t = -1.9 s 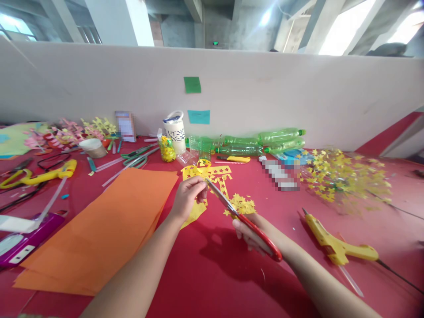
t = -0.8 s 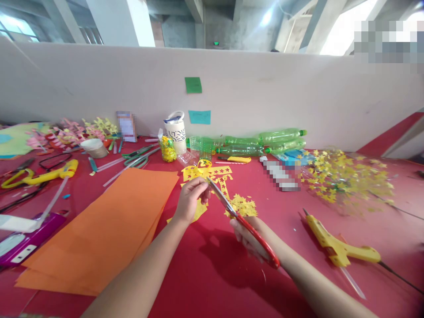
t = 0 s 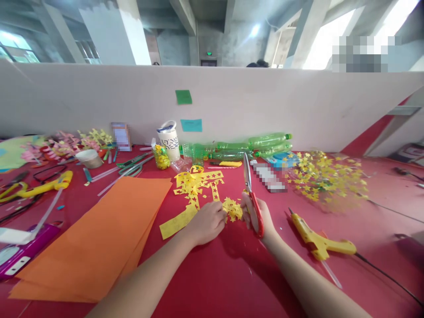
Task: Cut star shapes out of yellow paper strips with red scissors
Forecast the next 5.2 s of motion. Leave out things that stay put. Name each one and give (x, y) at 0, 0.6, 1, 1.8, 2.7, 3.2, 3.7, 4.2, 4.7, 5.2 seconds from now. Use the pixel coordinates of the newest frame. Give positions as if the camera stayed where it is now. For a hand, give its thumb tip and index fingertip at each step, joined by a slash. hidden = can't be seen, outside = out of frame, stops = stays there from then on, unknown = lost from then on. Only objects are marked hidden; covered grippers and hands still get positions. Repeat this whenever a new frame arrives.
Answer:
red-handled scissors: (252, 194) (253, 195) (249, 196) (240, 201) (247, 199) (238, 204) (231, 210) (229, 215) stops
yellow paper strip: (178, 223) (178, 223) (179, 222) (210, 216) (220, 199) (212, 203) (188, 194) (188, 192) (182, 182) (178, 185)
left hand: (225, 218)/(222, 224) (218, 202)/(220, 201) (192, 205)/(189, 199) (212, 199)/(208, 195) (229, 207)/(230, 220) (227, 211)/(225, 228) (206, 191)/(208, 200) (203, 190)/(205, 196) (201, 188)/(200, 191) (200, 188)/(201, 194)
right hand: (243, 193)/(244, 207) (242, 194)/(244, 208) (239, 197)/(244, 208) (230, 206)/(237, 215) (235, 208)/(238, 215) (231, 214)/(234, 218) (222, 217)/(237, 225) (220, 223)/(239, 229) (219, 225)/(239, 229) (219, 226)/(238, 232)

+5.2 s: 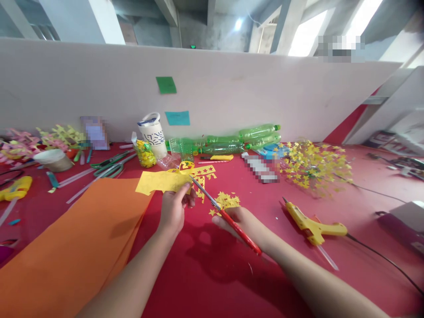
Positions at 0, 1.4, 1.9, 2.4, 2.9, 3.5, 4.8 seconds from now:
yellow paper strip: (164, 182) (164, 177) (166, 174) (166, 174) (167, 173) (167, 173) (166, 185)
left hand: (191, 184)/(192, 190) (190, 183)/(190, 196) (190, 184)/(187, 197) (190, 185)/(186, 197) (189, 184)/(184, 197) (189, 185)/(183, 197) (189, 184)/(190, 194)
right hand: (214, 224)/(235, 227) (214, 215)/(225, 233) stops

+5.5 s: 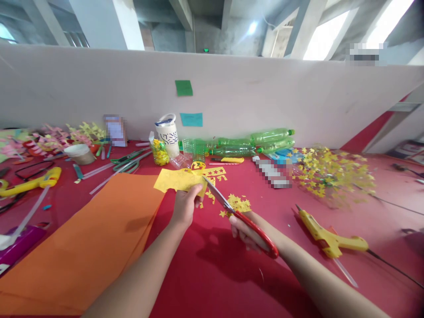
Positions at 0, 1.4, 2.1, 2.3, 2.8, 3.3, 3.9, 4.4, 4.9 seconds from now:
yellow paper strip: (179, 180) (185, 193) (182, 178) (183, 168) (191, 164) (194, 162) stops
left hand: (201, 184)/(199, 194) (205, 185)/(207, 199) (202, 183)/(203, 191) (201, 181)/(201, 184) stops

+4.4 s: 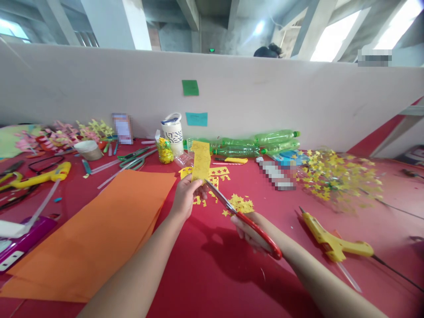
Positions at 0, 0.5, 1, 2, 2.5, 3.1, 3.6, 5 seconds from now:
yellow paper strip: (201, 161) (200, 161) (194, 164) (193, 166) (208, 159) (212, 162) (217, 164) (222, 173)

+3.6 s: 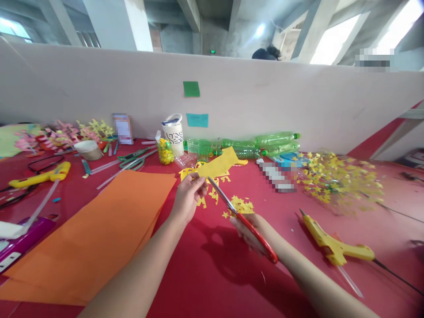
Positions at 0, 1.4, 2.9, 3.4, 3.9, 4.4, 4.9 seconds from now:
yellow paper strip: (218, 165) (222, 174) (216, 166) (213, 163) (212, 163) (215, 165) (222, 175)
left hand: (205, 178)/(202, 180) (204, 181)/(203, 189) (204, 180)/(202, 191) (208, 183)/(209, 193) (208, 183)/(209, 193) (206, 182)/(205, 192) (203, 181)/(201, 188)

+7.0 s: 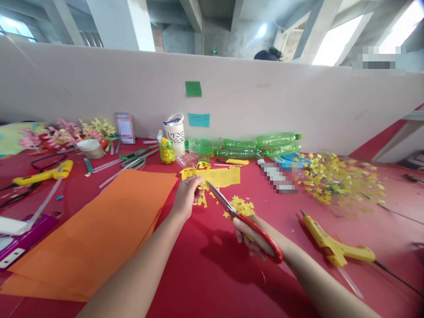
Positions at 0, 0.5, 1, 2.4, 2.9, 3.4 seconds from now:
yellow paper strip: (221, 177) (222, 185) (230, 181) (229, 191) stops

